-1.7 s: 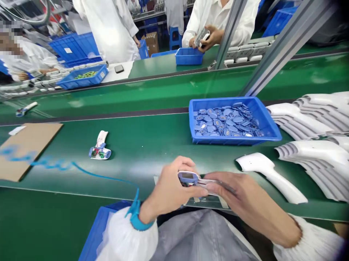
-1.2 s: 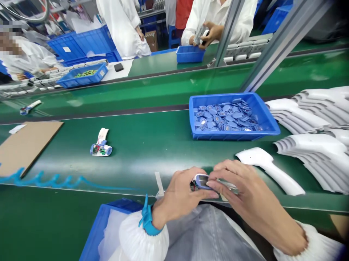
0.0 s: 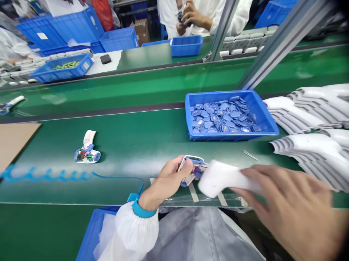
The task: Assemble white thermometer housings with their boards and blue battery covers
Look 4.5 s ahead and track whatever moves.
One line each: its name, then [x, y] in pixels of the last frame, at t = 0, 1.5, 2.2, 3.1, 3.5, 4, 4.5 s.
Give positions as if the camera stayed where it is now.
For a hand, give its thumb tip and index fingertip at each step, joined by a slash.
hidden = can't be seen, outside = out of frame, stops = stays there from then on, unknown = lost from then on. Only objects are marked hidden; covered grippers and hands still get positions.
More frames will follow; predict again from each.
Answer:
white housing half with circuit board: [195, 170] [187, 166] [184, 164] [192, 160] [189, 174] [184, 162] [177, 169]
white housing cover shell: hidden [185, 165] [181, 163] [192, 159] [190, 175] [183, 161] [178, 169]
blue battery cover: hidden hidden [199, 127] [214, 159] hidden hidden hidden
left hand: [196, 159]/[200, 167] [189, 174]/[181, 169] [185, 149]/[184, 152] [200, 167]/[198, 164] [183, 153]/[176, 172] [173, 151]/[174, 155] [166, 133]/[167, 153]

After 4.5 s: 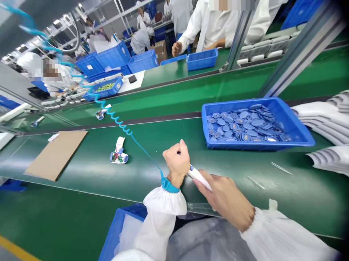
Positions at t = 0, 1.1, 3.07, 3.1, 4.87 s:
white housing half with circuit board: [195, 175] [190, 178] [172, 94] stops
white housing half with circuit board: [103, 112] [103, 112] [138, 98] [141, 99] [248, 184]
white housing cover shell: [196, 174] [191, 177] [171, 92] stops
left hand: [183, 140]/[185, 158] [174, 149]/[183, 161] [141, 102]/[141, 106] [144, 106]/[144, 111] [222, 163]/[228, 171]
right hand: [198, 179]/[199, 181] [195, 189]/[195, 187] unknown

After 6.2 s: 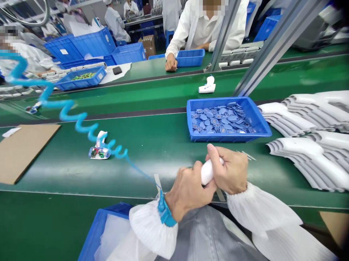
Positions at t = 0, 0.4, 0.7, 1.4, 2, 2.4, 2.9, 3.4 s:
white housing half with circuit board: [209, 173] [184, 157] [173, 149] [178, 158] [185, 144] [193, 152] [202, 159] [201, 166]
white housing cover shell: [208, 171] [184, 154] [172, 147] [177, 156] [185, 142] [192, 150] [202, 157] [201, 165]
blue battery cover: hidden hidden hidden [196, 126] [203, 136] [207, 145] hidden hidden
left hand: [213, 179]/[205, 175] [175, 164]/[179, 152] [176, 152]/[171, 147] [183, 147]/[180, 151] [193, 148]/[190, 141] [200, 152]/[201, 147] [207, 162]/[201, 153] [190, 147]/[184, 164]
right hand: [208, 148]/[207, 164] [199, 119]/[195, 116] [193, 123]/[195, 121] [194, 131]/[194, 126] [203, 138]/[194, 132] [202, 150]/[187, 138] [211, 159]/[205, 153] [203, 173]/[205, 171]

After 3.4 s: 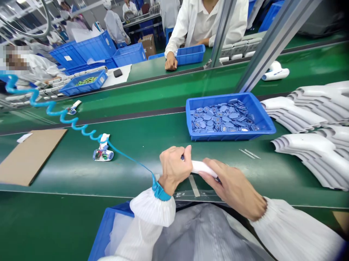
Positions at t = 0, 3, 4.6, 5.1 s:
white housing half with circuit board: [200, 167] [236, 66] stops
white housing half with circuit board: [103, 150] [141, 145] [200, 160] [206, 164]
white housing cover shell: [200, 167] [236, 64] stops
left hand: [189, 149]/[184, 165] [146, 151]/[132, 143] [205, 166]/[204, 161] [199, 158]/[199, 155]
right hand: [202, 174]/[205, 172] [189, 166]/[185, 157] [251, 154]/[260, 161] unknown

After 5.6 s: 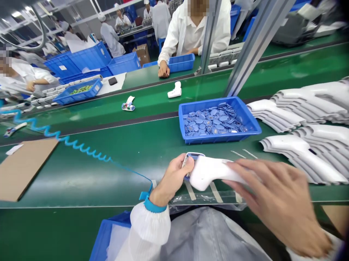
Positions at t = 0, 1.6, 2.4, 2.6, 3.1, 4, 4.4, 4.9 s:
white housing half with circuit board: [192, 163] [174, 157] [174, 157] [174, 157] [178, 159] [185, 148] [191, 150] [197, 161]
white housing half with circuit board: [129, 104] [129, 104] [146, 104] [139, 133] [138, 143] stops
white housing cover shell: [219, 172] [174, 154] [174, 154] [174, 154] [178, 157] [185, 147] [191, 149] [197, 161]
blue battery cover: hidden hidden hidden hidden [189, 126] [195, 143] [203, 146] [221, 159]
left hand: [196, 157]/[201, 158] [162, 134]/[161, 135] [147, 108]/[144, 109] [138, 137]/[131, 132] [186, 158]/[178, 156] [194, 152]/[190, 149] [198, 154]/[194, 152] [191, 149]/[188, 158]
right hand: [227, 179]/[224, 166] [196, 121]/[192, 121] [188, 128]/[185, 126] [186, 132]/[186, 128] [186, 133]/[185, 128] [196, 143]/[189, 141] [198, 146]/[191, 140] [210, 159]/[204, 154]

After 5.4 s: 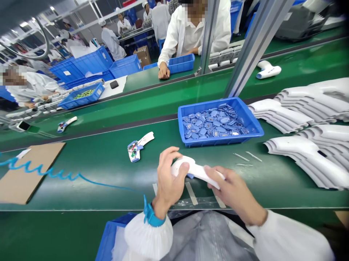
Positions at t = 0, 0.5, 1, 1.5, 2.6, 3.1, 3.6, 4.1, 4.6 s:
white housing half with circuit board: [195, 172] [191, 176] [132, 136] [164, 100] stops
white housing half with circuit board: [139, 146] [139, 146] [139, 146] [139, 145] [188, 163] [195, 168] [190, 169] [199, 171] [205, 175]
white housing cover shell: [195, 170] [192, 176] [132, 134] [164, 99] stops
white housing cover shell: hidden hidden hidden hidden [291, 149] [291, 149] [223, 173] [200, 177] [203, 181]
blue battery cover: [216, 177] [210, 191] [165, 126] hidden hidden hidden hidden hidden hidden
left hand: [185, 158]/[185, 165] [186, 150]/[181, 160] [135, 126]/[135, 132] [138, 144]/[128, 145] [185, 161]/[188, 160] [184, 161]/[191, 161] [187, 164]/[196, 162] [202, 183]/[198, 168] [206, 190]/[200, 168]
right hand: [202, 168]/[206, 183] [193, 180]/[193, 186] [206, 182]/[203, 171] [195, 174]/[194, 166] [248, 170]/[254, 169] unknown

